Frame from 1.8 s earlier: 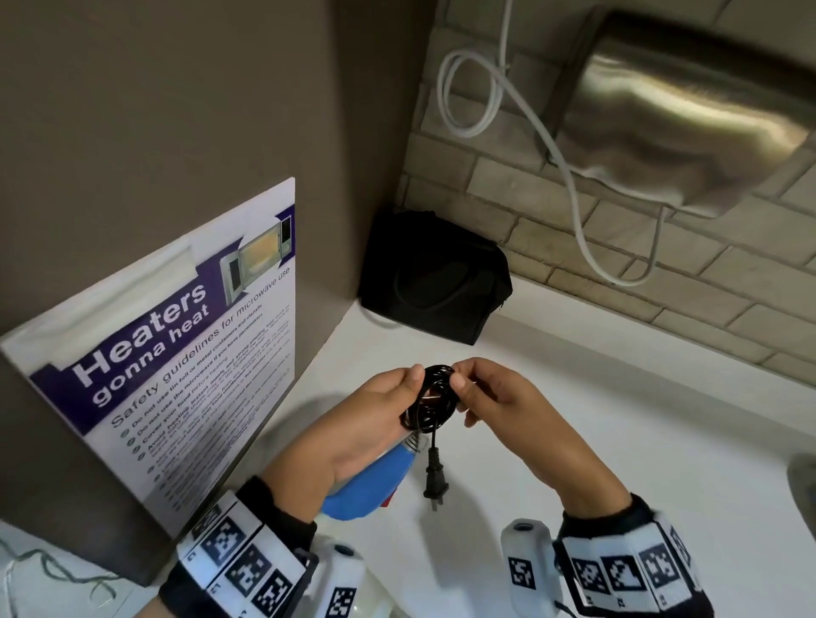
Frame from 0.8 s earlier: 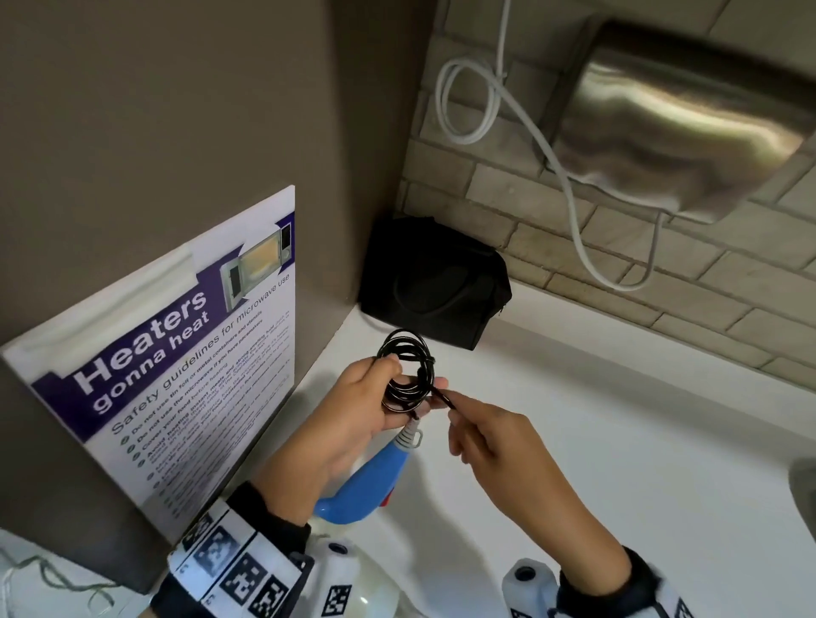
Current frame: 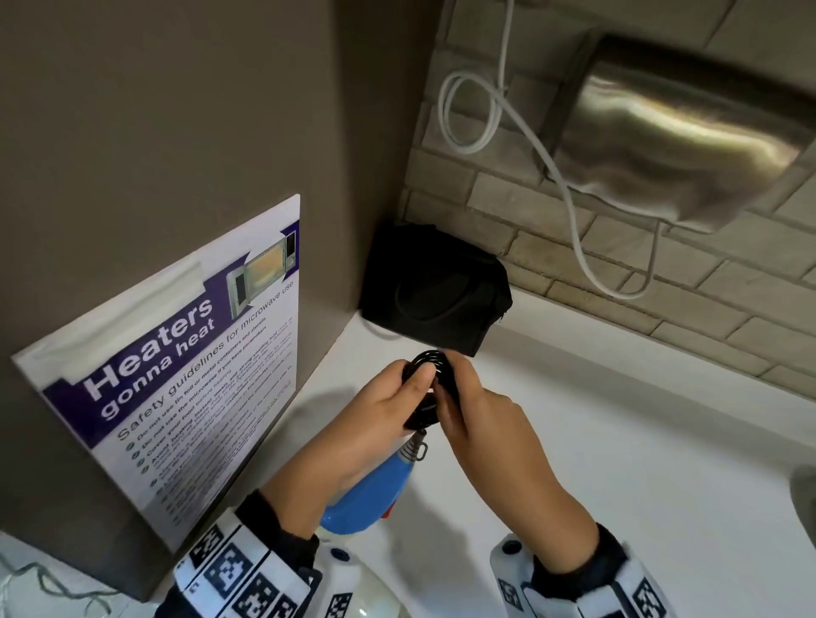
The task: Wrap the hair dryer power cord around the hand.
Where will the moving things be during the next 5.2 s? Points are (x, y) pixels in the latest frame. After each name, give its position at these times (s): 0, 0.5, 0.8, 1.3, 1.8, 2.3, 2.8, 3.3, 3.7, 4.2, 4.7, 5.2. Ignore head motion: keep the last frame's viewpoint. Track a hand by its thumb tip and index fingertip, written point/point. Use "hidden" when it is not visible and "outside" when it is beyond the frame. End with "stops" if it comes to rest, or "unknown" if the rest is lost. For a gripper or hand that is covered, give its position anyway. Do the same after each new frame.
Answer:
white and blue hair dryer with black cord: (363, 503) (371, 510) (359, 503) (364, 507) (436, 390) (371, 513) (374, 505) stops
left hand: (432, 367)/(448, 376) (432, 368)/(438, 374) (399, 346)/(423, 365) (408, 344)/(425, 380) (423, 360)/(433, 381) (412, 358)/(431, 381) (433, 379)/(434, 385) (430, 378)/(435, 383) (432, 381)/(442, 377) (427, 386)/(432, 379) (432, 386)/(445, 353) (436, 374)/(447, 355)
right hand: (434, 386)/(431, 347) (445, 377)/(443, 377) (445, 391)/(427, 365) (465, 383)/(452, 389) (478, 367)/(449, 385) (457, 365)/(444, 364) (462, 379)/(472, 345) (462, 372)/(468, 338) (460, 371)/(466, 337) (448, 381)/(451, 344) (466, 370)/(467, 333) (473, 370)/(453, 362)

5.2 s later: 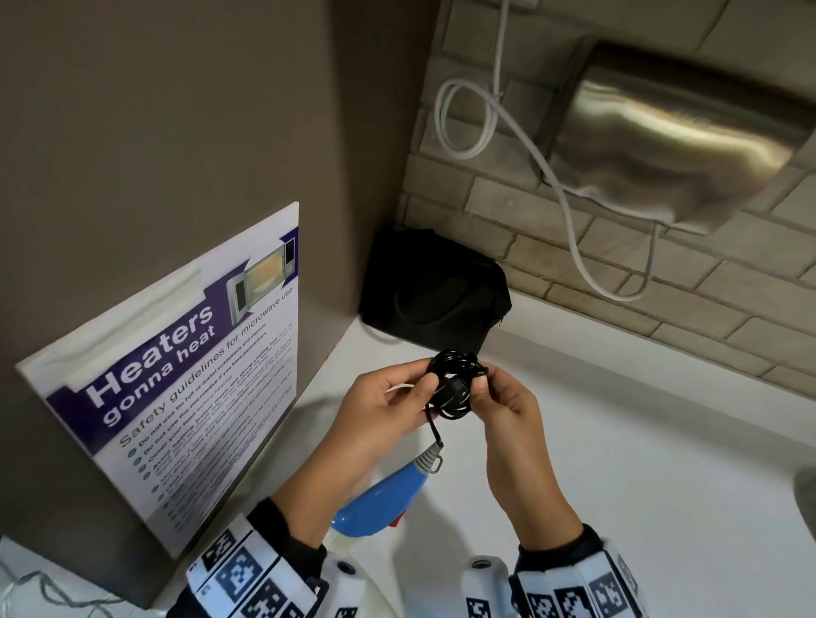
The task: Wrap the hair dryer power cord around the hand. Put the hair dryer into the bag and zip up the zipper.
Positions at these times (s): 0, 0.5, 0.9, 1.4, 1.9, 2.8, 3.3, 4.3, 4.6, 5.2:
white and blue hair dryer with black cord: (375, 508) (389, 504) (424, 491) (410, 495) (403, 490) (498, 523) (494, 514) (493, 534) stops
black zippered bag with handles: (431, 292) (431, 292) (431, 292) (431, 292) (431, 292) (431, 292) (431, 292) (429, 368) (416, 419) (382, 455)
left hand: (435, 378)/(446, 358) (470, 395)/(453, 355) (460, 403)/(461, 378) (447, 406)/(439, 398) (400, 514)/(392, 480) (492, 505)/(474, 494) (432, 469)/(430, 461) (409, 412)/(417, 401) (428, 407)/(438, 385) (379, 387)/(376, 371)
right hand: (472, 373)/(452, 366) (474, 375)/(449, 371) (469, 375)/(454, 370) (492, 367)/(468, 375) (517, 389)/(501, 395) (538, 444)/(533, 455) (497, 418)/(485, 422) (511, 362)/(507, 348) (494, 401)/(494, 394) (476, 385)/(451, 405)

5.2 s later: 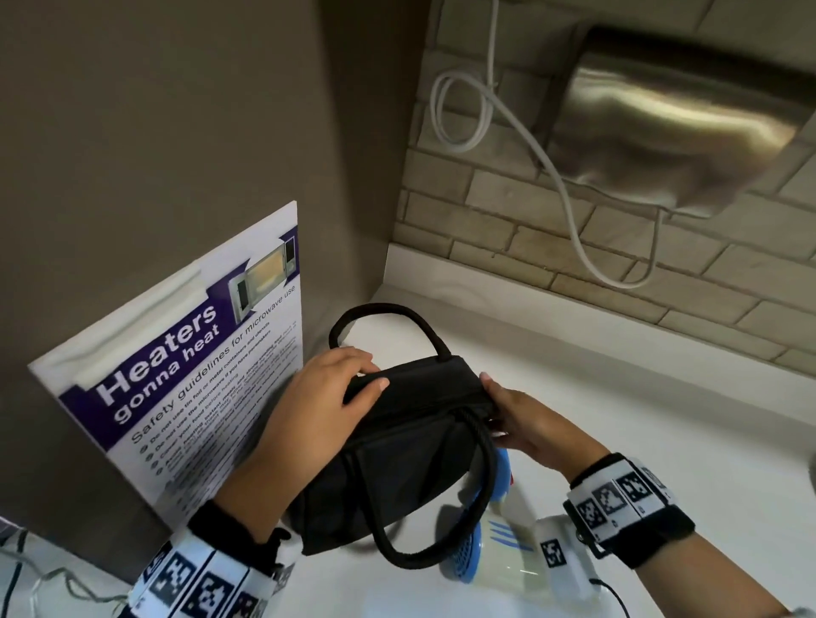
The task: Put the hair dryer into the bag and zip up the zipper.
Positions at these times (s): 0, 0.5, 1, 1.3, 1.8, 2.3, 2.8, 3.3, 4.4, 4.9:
white and blue hair dryer with black cord: (498, 529) (498, 529) (498, 529) (498, 529) (498, 529) (498, 529) (498, 529) (498, 529) (538, 515) (614, 453)
black zippered bag with handles: (389, 449) (384, 445) (393, 439) (398, 424) (399, 433) (411, 400) (399, 419) (408, 416) stops
left hand: (383, 382)/(380, 366) (376, 379)/(372, 371) (369, 399)/(379, 401) (366, 377)/(369, 369) (391, 366)/(392, 370) (394, 355)/(393, 367) (394, 388)/(400, 359) (368, 351)/(374, 330) (550, 578)/(566, 486) (621, 520)/(610, 400)
right hand: (480, 377)/(456, 398) (471, 388)/(463, 391) (491, 350)/(478, 346) (487, 335)/(477, 338) (423, 370)/(412, 375) (358, 475)/(346, 478) (414, 461)/(384, 438) (414, 475)/(406, 447) (537, 445)/(525, 418) (595, 487)/(586, 472)

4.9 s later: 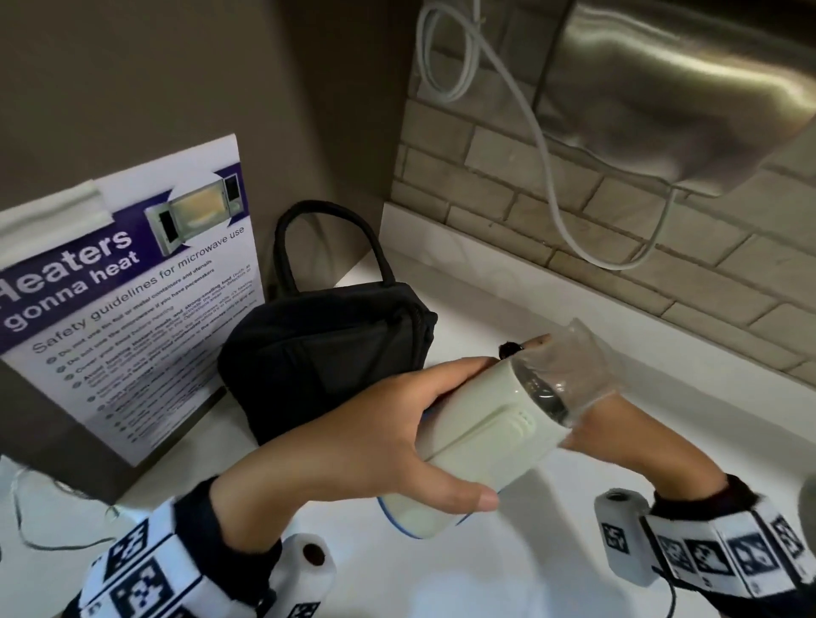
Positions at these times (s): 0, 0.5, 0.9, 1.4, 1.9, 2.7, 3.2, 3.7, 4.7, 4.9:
white and blue hair dryer with black cord: (491, 427) (427, 333) (341, 303) (306, 390) (311, 416) (274, 333) (274, 333) (274, 333) (323, 373) (326, 368)
black zippered bag with handles: (328, 357) (328, 357) (326, 378) (353, 409) (343, 417) (346, 398) (341, 385) (355, 383) (378, 390) (379, 388)
left hand: (495, 495)/(520, 375) (361, 312)/(384, 280) (299, 322)/(320, 312) (320, 338)/(337, 303) (326, 349)/(350, 300) (287, 327)/(304, 305) (283, 339)/(287, 341) (292, 379)/(292, 391) (273, 404)/(299, 399) (287, 396)/(293, 409)
right hand: (503, 463)/(490, 447) (451, 383)/(467, 349) (425, 331)/(451, 302) (398, 403)/(378, 372) (373, 428)/(348, 407) (350, 431)/(386, 447) (414, 360)/(408, 369) (409, 351)/(401, 374) (331, 416)/(333, 353) (331, 406)/(341, 361)

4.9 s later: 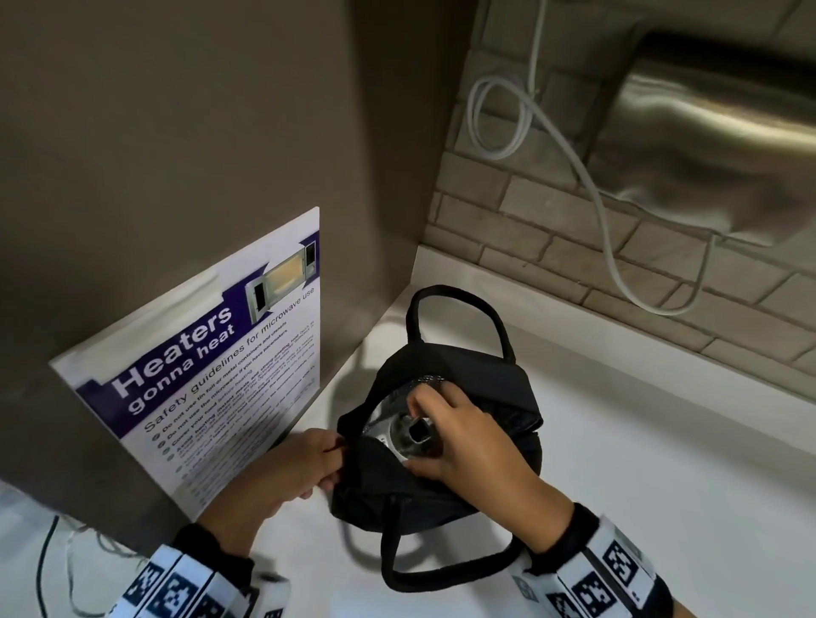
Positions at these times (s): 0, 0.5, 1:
black zippered bag with handles: (440, 440) (450, 435) (461, 436)
left hand: (348, 450)/(356, 464) (365, 411)/(352, 436) (382, 439)/(388, 411)
right hand: (402, 464)/(412, 418) (362, 458)/(366, 401) (388, 409)/(389, 415)

